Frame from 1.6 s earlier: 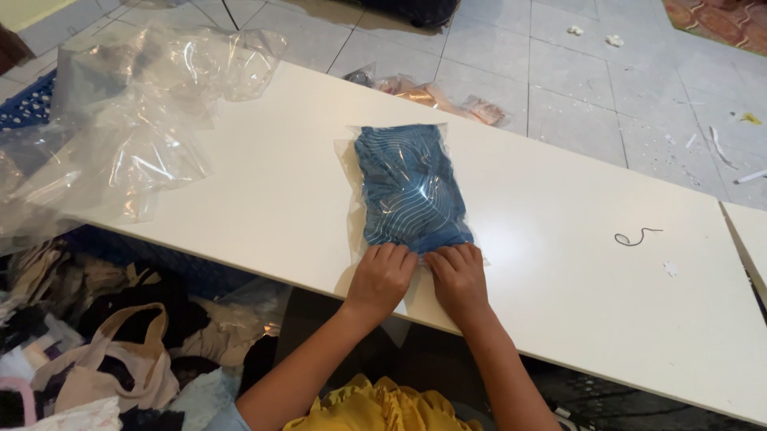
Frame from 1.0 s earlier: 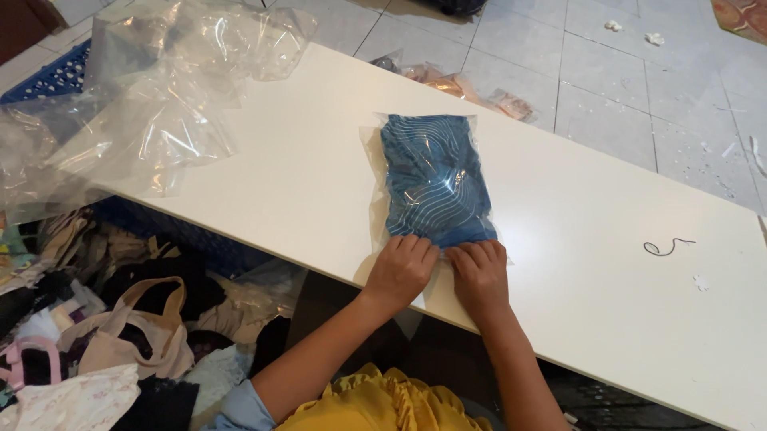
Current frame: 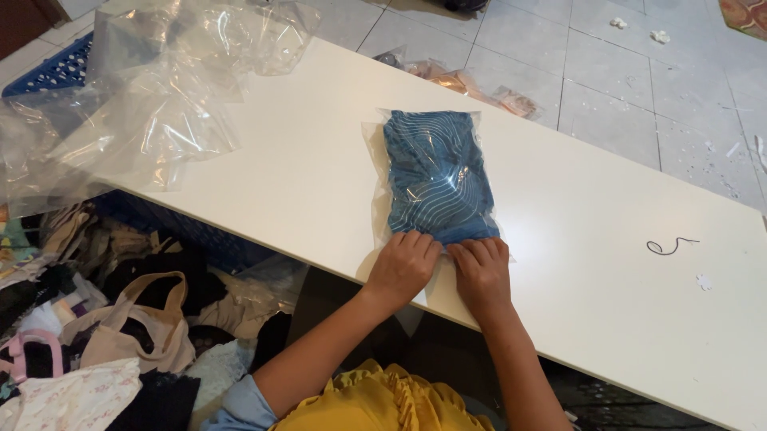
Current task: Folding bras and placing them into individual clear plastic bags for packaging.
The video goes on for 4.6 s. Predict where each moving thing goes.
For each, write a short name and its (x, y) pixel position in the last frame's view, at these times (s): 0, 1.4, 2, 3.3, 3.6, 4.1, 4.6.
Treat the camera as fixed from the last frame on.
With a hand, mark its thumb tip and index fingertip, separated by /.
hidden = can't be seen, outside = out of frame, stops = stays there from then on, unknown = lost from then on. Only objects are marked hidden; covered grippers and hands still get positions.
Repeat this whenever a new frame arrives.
blue striped bra in clear plastic bag: (439, 180) (444, 182) (456, 184) stops

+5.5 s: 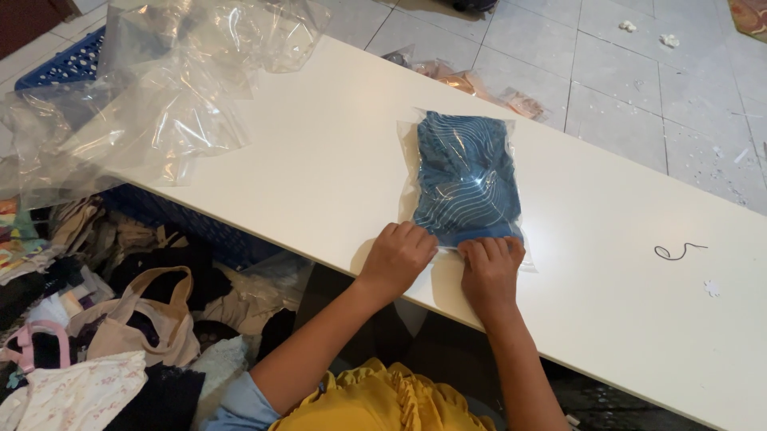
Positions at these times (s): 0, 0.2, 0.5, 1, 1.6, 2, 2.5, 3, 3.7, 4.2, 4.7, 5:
right hand: (465, 241)/(459, 250) (446, 251)/(449, 242) (442, 244)/(443, 247) (443, 243)/(444, 250) (444, 245)/(443, 247) (442, 244)/(442, 249) (451, 242)/(446, 250) (442, 250)/(439, 252) (447, 245)/(447, 250) (444, 249)/(445, 253) (436, 249)/(439, 252) (475, 252)/(477, 256)

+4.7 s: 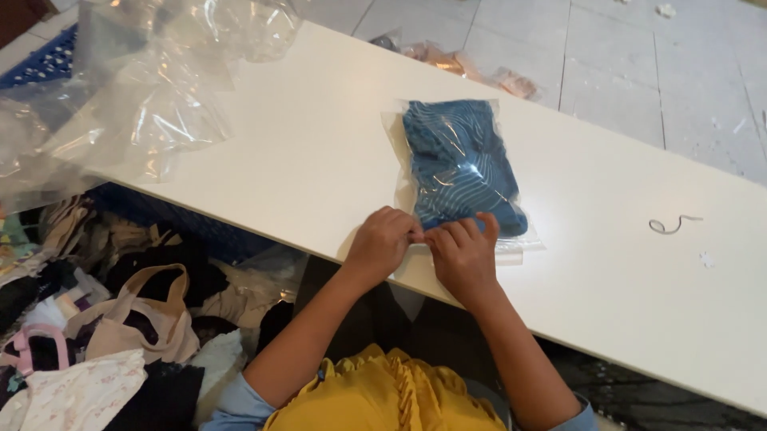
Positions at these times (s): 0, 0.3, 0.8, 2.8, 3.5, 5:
beige bra: (137, 320) (137, 320) (137, 320) (145, 320) (107, 330) (424, 174)
left hand: (417, 229)/(414, 238) (414, 222)/(405, 230) (410, 220)/(400, 228) (201, 336)/(197, 332) (69, 340)/(73, 335) (371, 220)/(360, 180)
right hand: (425, 233)/(429, 236) (465, 233)/(467, 238) (520, 242)/(522, 246) (383, 195)/(401, 182) (282, 296)/(273, 283) (485, 200)/(485, 184)

